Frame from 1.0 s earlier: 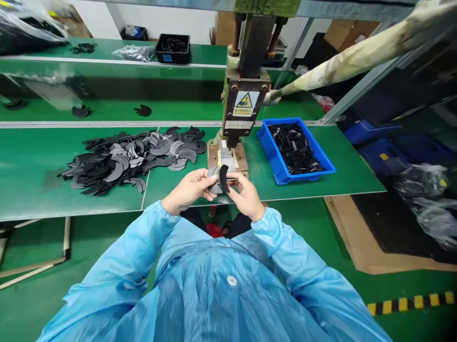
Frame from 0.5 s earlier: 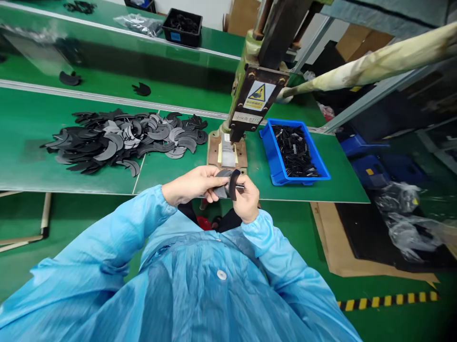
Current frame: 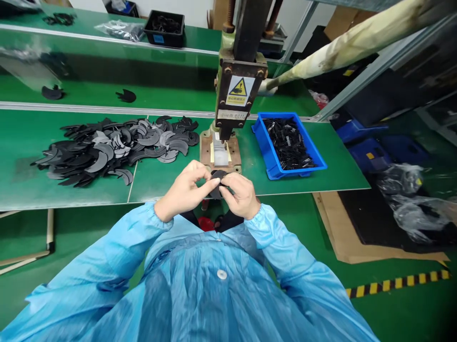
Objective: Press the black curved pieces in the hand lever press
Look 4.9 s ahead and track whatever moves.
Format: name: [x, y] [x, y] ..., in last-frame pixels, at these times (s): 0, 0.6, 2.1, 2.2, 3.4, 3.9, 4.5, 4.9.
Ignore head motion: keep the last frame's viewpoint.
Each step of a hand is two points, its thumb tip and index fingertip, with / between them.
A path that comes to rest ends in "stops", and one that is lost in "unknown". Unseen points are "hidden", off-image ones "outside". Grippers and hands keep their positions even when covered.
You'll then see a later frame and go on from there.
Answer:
black curved piece assembly: [217, 183] [212, 156] [213, 139] [209, 135] [183, 89] stops
thin black strip: hidden hidden hidden hidden hidden hidden [287, 163] [235, 188]
left hand: [218, 179]/[208, 183] [218, 155]/[208, 158] [217, 134]/[208, 142] [212, 128]/[204, 138] [190, 163]/[187, 176] [194, 167]/[192, 176] [196, 168]/[194, 177] [231, 197]/[236, 184]
right hand: [221, 189]/[218, 185] [242, 183]/[243, 173] [243, 186]/[242, 180] [243, 186]/[242, 180] [270, 173]/[262, 172] [294, 153]/[299, 149] [293, 159]/[287, 156] [246, 182]/[241, 189]

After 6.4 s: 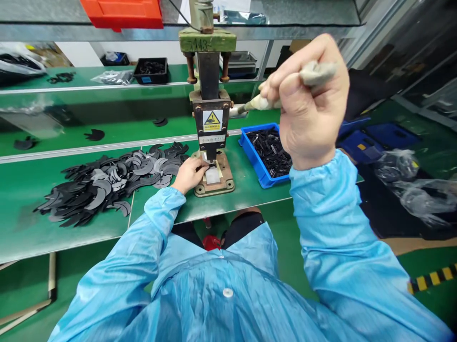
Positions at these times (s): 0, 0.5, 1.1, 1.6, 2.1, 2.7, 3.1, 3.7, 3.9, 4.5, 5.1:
tape-wrapped press lever: [275, 95] [255, 139] [250, 144] stops
black curved piece: hidden hidden [174, 169] [174, 165] [202, 164] [205, 165] stops
grey-black curved piece: hidden hidden hidden hidden hidden hidden hidden [186, 222] [186, 205] [200, 162] [200, 164]
left hand: [206, 167]/[208, 168] [206, 168]/[208, 167] [172, 176]/[176, 163] [173, 168]/[173, 164] [205, 161]/[199, 165] [213, 164]/[207, 163] [192, 195]/[193, 191] [181, 227]/[189, 221] [182, 211]/[186, 207] [206, 163]/[199, 166] [205, 165]/[198, 166]
right hand: [288, 81]/[274, 84] [252, 169]/[259, 178] [246, 177]/[252, 183] stops

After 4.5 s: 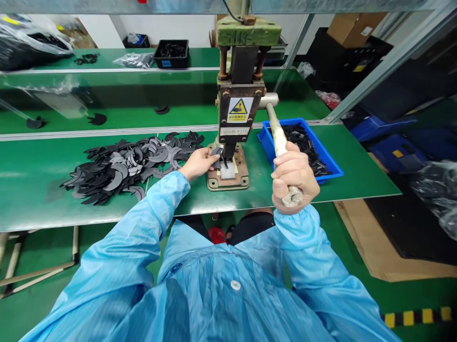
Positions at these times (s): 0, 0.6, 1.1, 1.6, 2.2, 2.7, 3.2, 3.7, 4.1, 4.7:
tape-wrapped press lever: [279, 140] [279, 140] [278, 139] [278, 139] [348, 53] [348, 66] stops
black curved piece: [225, 162] [225, 162] [225, 162] [225, 162] [219, 165] [219, 193] hidden hidden hidden hidden
grey-black curved piece: [216, 155] [216, 158] [216, 157] [215, 158] [212, 167] [211, 194] [228, 200] [233, 199] [208, 169] [188, 118]
left hand: [222, 157]/[214, 159] [221, 158]/[214, 160] [221, 159]/[214, 160] [223, 160]/[215, 160] [218, 161]/[209, 166] [216, 189]/[209, 190] [231, 194]/[213, 204] [236, 193]/[224, 193] [212, 164]/[206, 171] [192, 131]/[192, 141]
right hand: [273, 180]/[277, 185] [275, 180]/[277, 184] [273, 180]/[277, 184] [275, 178]/[277, 184] [326, 85]/[345, 43] [223, 197]/[221, 192] [232, 205]/[230, 201] [238, 204]/[233, 200] [253, 193]/[252, 182] [254, 189]/[252, 183]

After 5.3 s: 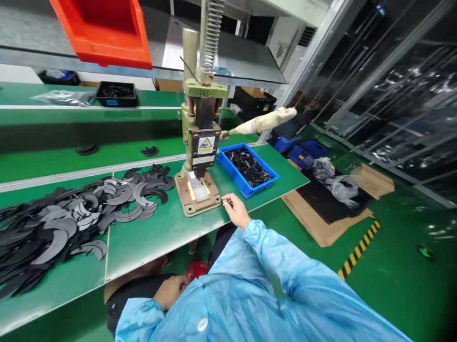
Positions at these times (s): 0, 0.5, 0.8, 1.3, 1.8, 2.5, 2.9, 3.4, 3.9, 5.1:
tape-wrapped press lever: [261, 123] [261, 123] [261, 123] [261, 123] [261, 123] [261, 123] [261, 123] [261, 123] [261, 123] [235, 160]
thin black strip: hidden hidden hidden hidden hidden [250, 177] [215, 224] [208, 228] [204, 210] [192, 186]
left hand: [192, 284]/[187, 291] [197, 278]/[196, 282] [203, 264]/[201, 271] [187, 226]/[181, 227] [189, 228]/[181, 228] [193, 226]/[190, 227] [215, 231]/[219, 218] [205, 234]/[205, 228] [196, 219]/[198, 216] [188, 198]/[189, 192]
right hand: [221, 202]/[222, 198] [221, 203]/[220, 199] [250, 185]/[245, 184] [238, 160]/[237, 153] [246, 166]/[241, 165] [253, 175]/[246, 173] [217, 228]/[209, 207] [215, 228]/[212, 224] [219, 212]/[213, 209] [241, 189]/[245, 194]

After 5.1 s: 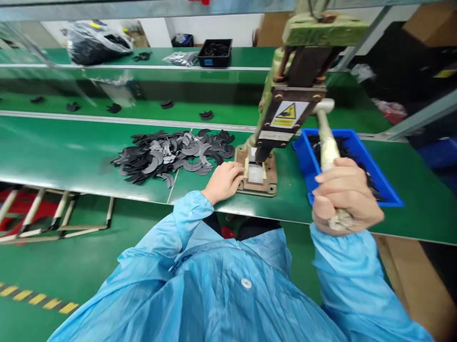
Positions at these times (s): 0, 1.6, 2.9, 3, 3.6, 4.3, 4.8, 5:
tape-wrapped press lever: [328, 150] [324, 149] [344, 152] [339, 150] [329, 149] [331, 151] stops
black curved piece: hidden [197, 196] [252, 161] [250, 161] [255, 165] stops
grey-black curved piece: hidden hidden hidden hidden [192, 166] [235, 159] [243, 159] [244, 160]
left hand: [241, 176]/[245, 171] [198, 199]/[200, 193] [257, 165]/[251, 162] [257, 164]/[252, 162] [192, 174]/[194, 161] [240, 162]/[235, 162] [250, 161]/[242, 163] [252, 162]/[244, 163]
right hand: [315, 197]/[319, 205] [316, 178]/[312, 188] [322, 200]/[322, 207] [320, 199]/[320, 206] [312, 195]/[318, 200] [316, 195]/[318, 203] stops

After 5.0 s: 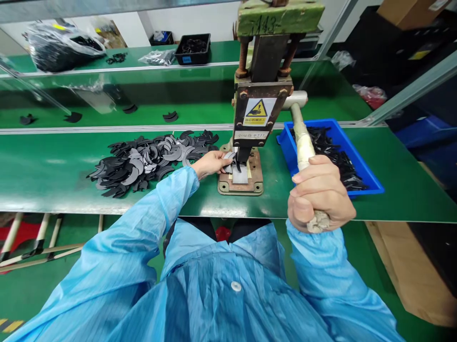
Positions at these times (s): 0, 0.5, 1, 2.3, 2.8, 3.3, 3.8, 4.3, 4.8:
tape-wrapped press lever: [304, 147] [398, 118] [430, 53] stops
black curved piece: [239, 164] [237, 165] [231, 197] hidden hidden hidden hidden hidden hidden
grey-black curved piece: [228, 160] [228, 162] [221, 193] [221, 199] [211, 116] stops
thin black strip: hidden hidden hidden hidden hidden hidden hidden [346, 170] [261, 202]
left hand: [236, 161]/[227, 163] [235, 161]/[226, 165] [223, 195]/[213, 197] [223, 195]/[218, 199] [218, 117]/[211, 120] [206, 167]/[203, 180] [212, 192]/[209, 199] [211, 192]/[206, 199] [243, 213]/[245, 200]
right hand: [292, 196]/[296, 203] [368, 152]/outside [226, 199]/[226, 187] [233, 205]/[230, 197] [269, 196]/[267, 188] [276, 198]/[264, 197] [328, 164]/[336, 159] [353, 166]/[347, 168] [274, 207]/[284, 192]

